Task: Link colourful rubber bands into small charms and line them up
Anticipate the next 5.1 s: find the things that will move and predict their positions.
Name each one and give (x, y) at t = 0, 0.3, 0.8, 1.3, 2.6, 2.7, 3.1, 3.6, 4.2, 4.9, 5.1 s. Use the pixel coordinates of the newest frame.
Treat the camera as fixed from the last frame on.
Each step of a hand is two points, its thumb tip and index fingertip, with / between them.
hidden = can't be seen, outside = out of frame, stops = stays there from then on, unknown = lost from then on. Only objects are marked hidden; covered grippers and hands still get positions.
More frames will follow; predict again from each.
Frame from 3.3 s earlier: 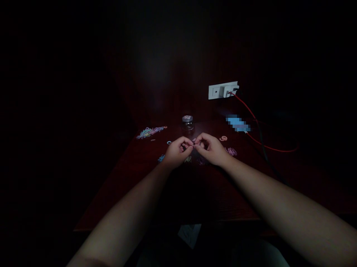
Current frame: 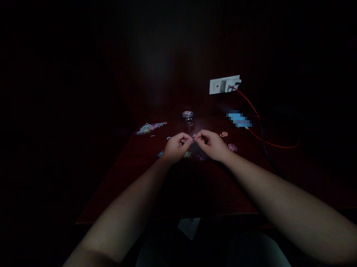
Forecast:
left hand: (193, 140)/(193, 141) (192, 139)/(192, 140) (193, 140)/(192, 141) (194, 141)/(192, 141) (193, 142)/(193, 141) (193, 142)/(193, 141) (194, 142)/(192, 141) (188, 141)/(188, 141) (187, 150)/(188, 150) (183, 142)/(184, 142) (172, 137)/(169, 135)

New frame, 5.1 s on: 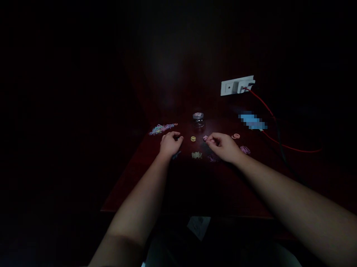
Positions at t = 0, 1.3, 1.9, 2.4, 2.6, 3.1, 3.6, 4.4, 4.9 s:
small pink rubber band: hidden hidden (194, 133) (204, 137) (203, 137) (205, 138) (205, 139) (205, 139) hidden
left hand: (183, 138)/(180, 136) (176, 139)/(169, 136) (193, 135)/(194, 133) (204, 141)/(204, 136) (204, 141)/(204, 136) (202, 141)/(203, 136) (202, 142)/(203, 138) (203, 143)/(203, 138) (204, 145)/(205, 138)

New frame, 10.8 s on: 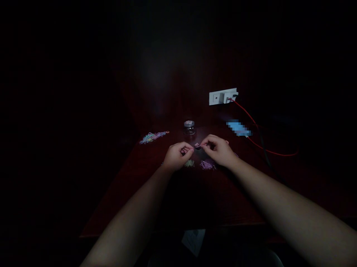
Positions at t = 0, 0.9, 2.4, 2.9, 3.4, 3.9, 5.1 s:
small pink-purple rubber band charm: (200, 145) (232, 150) hidden hidden hidden hidden hidden
small purple rubber band: hidden hidden hidden hidden hidden (164, 139) (203, 147)
left hand: (193, 150)/(193, 150) (194, 153)/(194, 152) (168, 145)/(168, 143) (164, 142)/(164, 139) (165, 139)/(164, 136) (163, 140)/(165, 139) (200, 149)/(200, 147)
right hand: (203, 146)/(202, 148) (235, 152)/(235, 152) (225, 150)/(228, 148) (234, 142)/(236, 146) (235, 140)/(237, 144) (237, 140)/(238, 143) (207, 149)/(204, 148)

